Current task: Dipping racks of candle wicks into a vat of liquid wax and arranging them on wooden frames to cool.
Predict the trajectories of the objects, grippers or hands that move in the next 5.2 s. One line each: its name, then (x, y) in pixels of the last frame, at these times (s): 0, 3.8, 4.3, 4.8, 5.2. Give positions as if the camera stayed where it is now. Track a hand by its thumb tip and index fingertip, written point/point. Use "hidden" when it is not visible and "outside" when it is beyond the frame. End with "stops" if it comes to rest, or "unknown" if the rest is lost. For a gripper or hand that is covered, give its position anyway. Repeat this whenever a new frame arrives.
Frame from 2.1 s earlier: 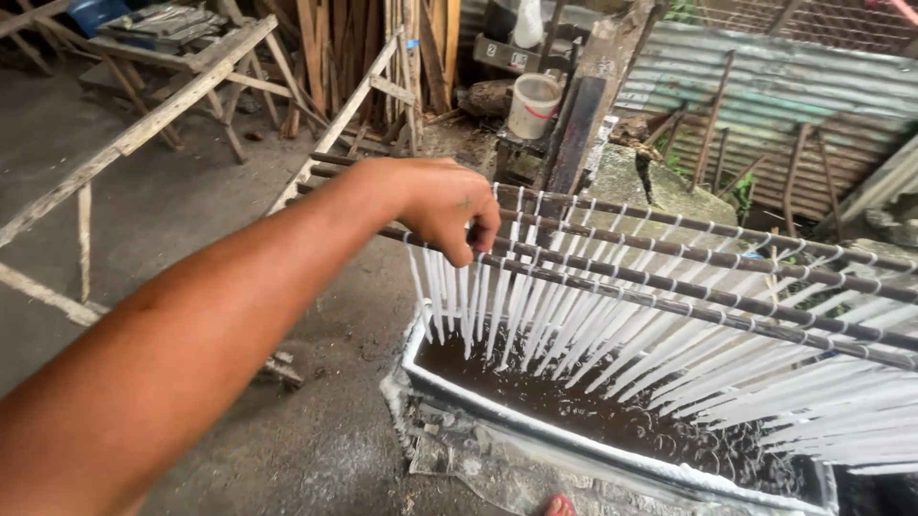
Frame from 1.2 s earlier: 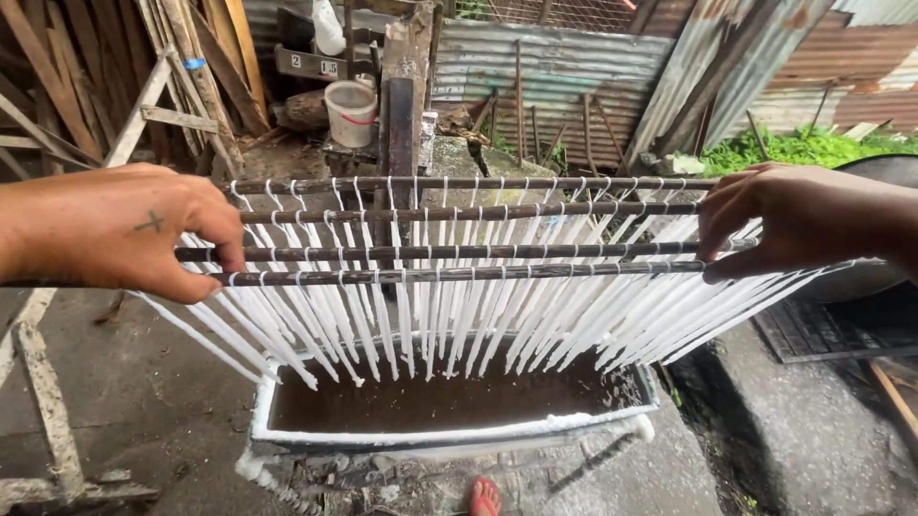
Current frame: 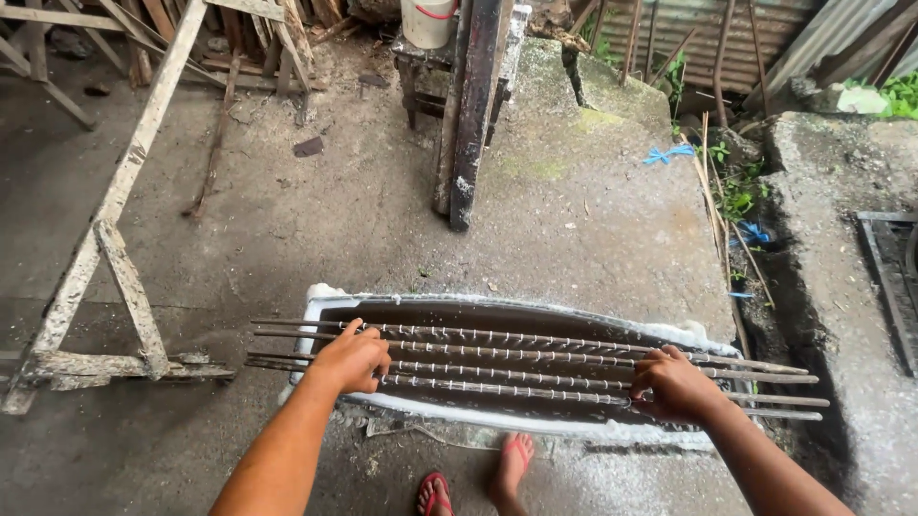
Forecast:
bunch of rods with hanging white candles: (516, 368) hidden hidden outside outside

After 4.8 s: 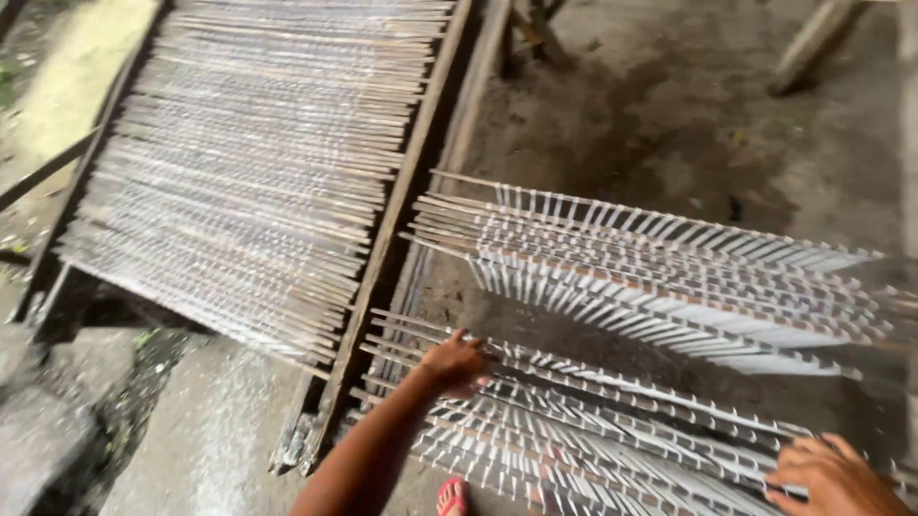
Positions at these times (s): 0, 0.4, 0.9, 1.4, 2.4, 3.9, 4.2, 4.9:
bunch of rods with hanging white candles: (660, 297) (660, 297) (644, 286) (629, 303) (626, 312) outside outside hidden
left hand: (481, 387)/(502, 376) (481, 395)/(487, 386) (493, 292)/(512, 262) (488, 292)/(494, 281) (484, 302)/(491, 297) outside outside unknown
right hand: (772, 502)/(769, 491) (754, 494)/(742, 481) (749, 361)/(759, 331) (751, 366)/(752, 357) (747, 384)/(764, 385) outside outside outside

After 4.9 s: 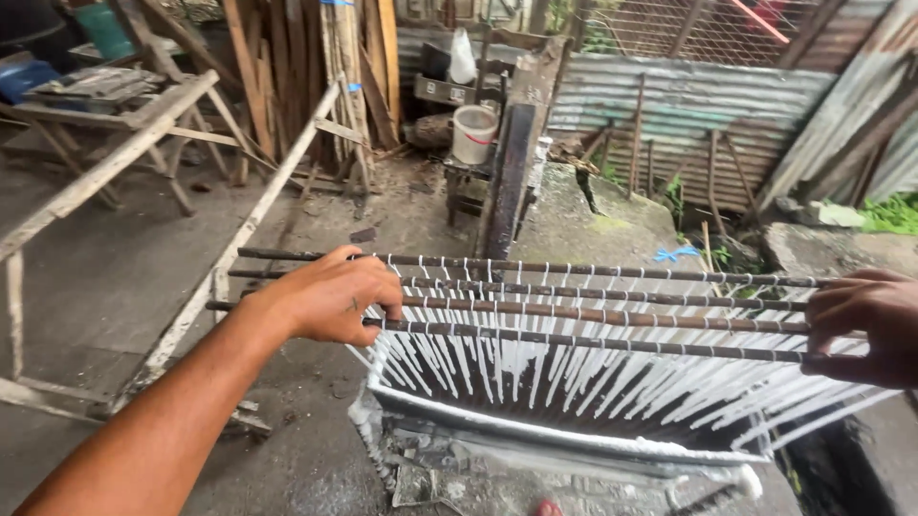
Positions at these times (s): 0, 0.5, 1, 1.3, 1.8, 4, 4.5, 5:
bunch of rods with hanging white candles: (595, 308) (578, 321) (563, 324) (551, 335) (548, 375) (575, 264) (572, 261) (589, 284)
left hand: (374, 336)/(383, 331) (405, 328)/(413, 328) (403, 331)/(412, 337) (407, 346)/(413, 341) (421, 374)/(430, 374) (392, 280)/(411, 272) (396, 277)/(414, 272) (392, 287)/(410, 284)
right hand: (800, 369)/(815, 364) (746, 385)/(750, 378) (718, 384)/(728, 379) (700, 390)/(708, 385) (658, 415)/(662, 415) unknown

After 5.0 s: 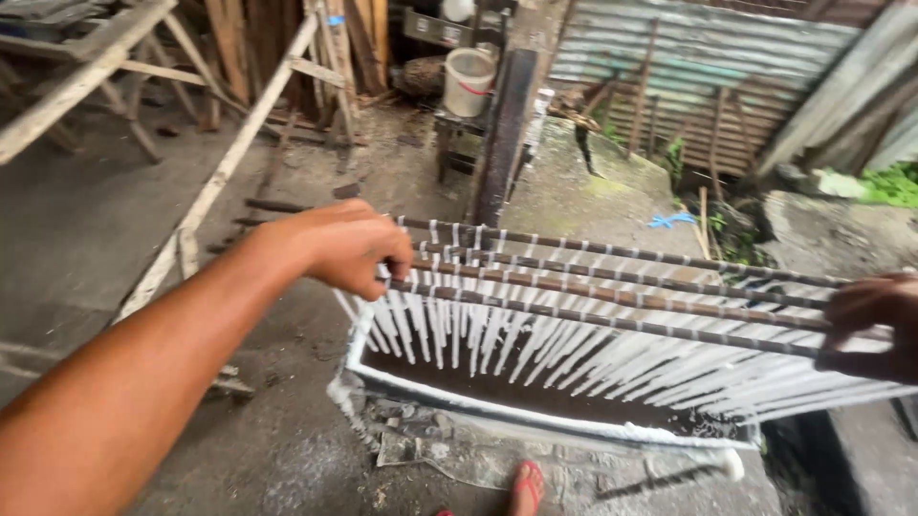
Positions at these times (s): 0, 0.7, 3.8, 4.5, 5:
bunch of rods with hanging white candles: (602, 287) (572, 300) (578, 256) (600, 252) (615, 226)
left hand: (377, 290)/(399, 283) (381, 302)/(394, 307) (393, 268)/(411, 263) (392, 261)/(411, 252) (371, 235)/(390, 238)
right hand: (814, 367)/(820, 363) (770, 384)/(777, 376) unknown

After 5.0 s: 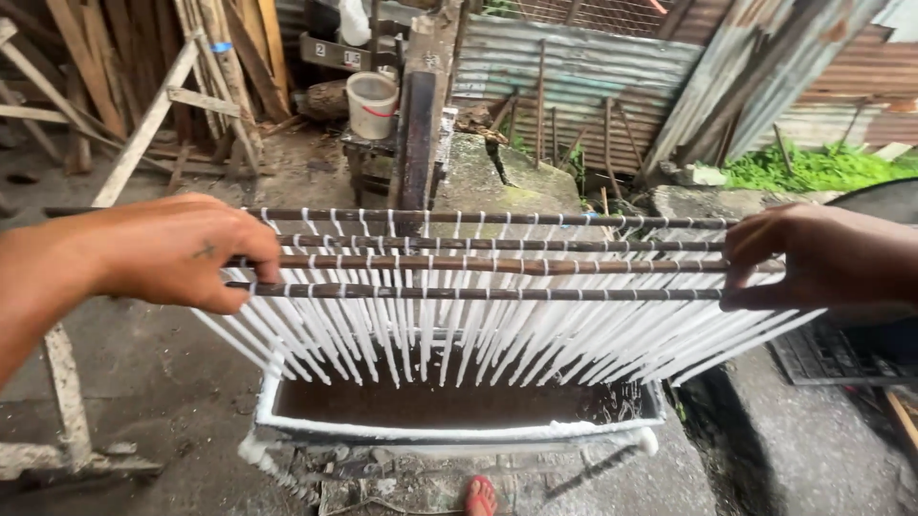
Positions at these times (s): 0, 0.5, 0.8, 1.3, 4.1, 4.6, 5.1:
bunch of rods with hanging white candles: (495, 255) (493, 221) (506, 275) (472, 383) (329, 298) outside hidden
left hand: (241, 296)/(266, 294) (212, 265)/(230, 259) (268, 316)/(288, 313) (330, 399)/(342, 397) (132, 454)/(142, 434) unknown
right hand: (726, 310)/(729, 307) (765, 287)/(752, 277) (703, 320)/(699, 315) (591, 403)/(590, 400) unknown

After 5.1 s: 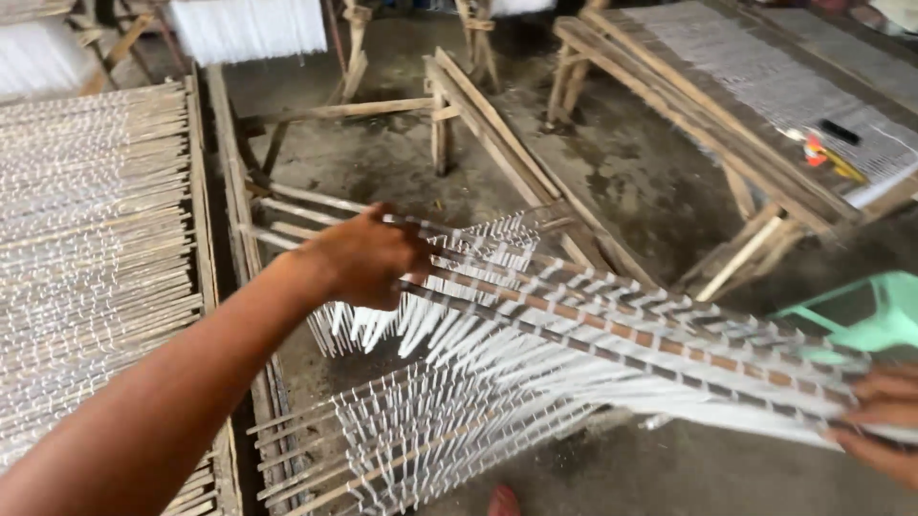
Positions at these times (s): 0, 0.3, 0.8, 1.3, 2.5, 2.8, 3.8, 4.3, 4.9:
bunch of rods with hanging white candles: (617, 322) (511, 259) (474, 327) (467, 323) (466, 330) (466, 330) hidden hidden hidden
bunch of rods with hanging white candles: (435, 262) (435, 262) (435, 262) (435, 262) (444, 274) (440, 272) (517, 227) outside hidden
left hand: (390, 276)/(422, 282) (354, 298)/(368, 283) (368, 369)/(370, 366) (375, 360)/(375, 350) (346, 335)/(349, 321) (345, 335)/(351, 325) (331, 245)/(342, 244) (439, 469)/(431, 446) outside
right hand: (830, 431)/(841, 416) (654, 267)/(657, 258) (558, 306)/(563, 307) unknown

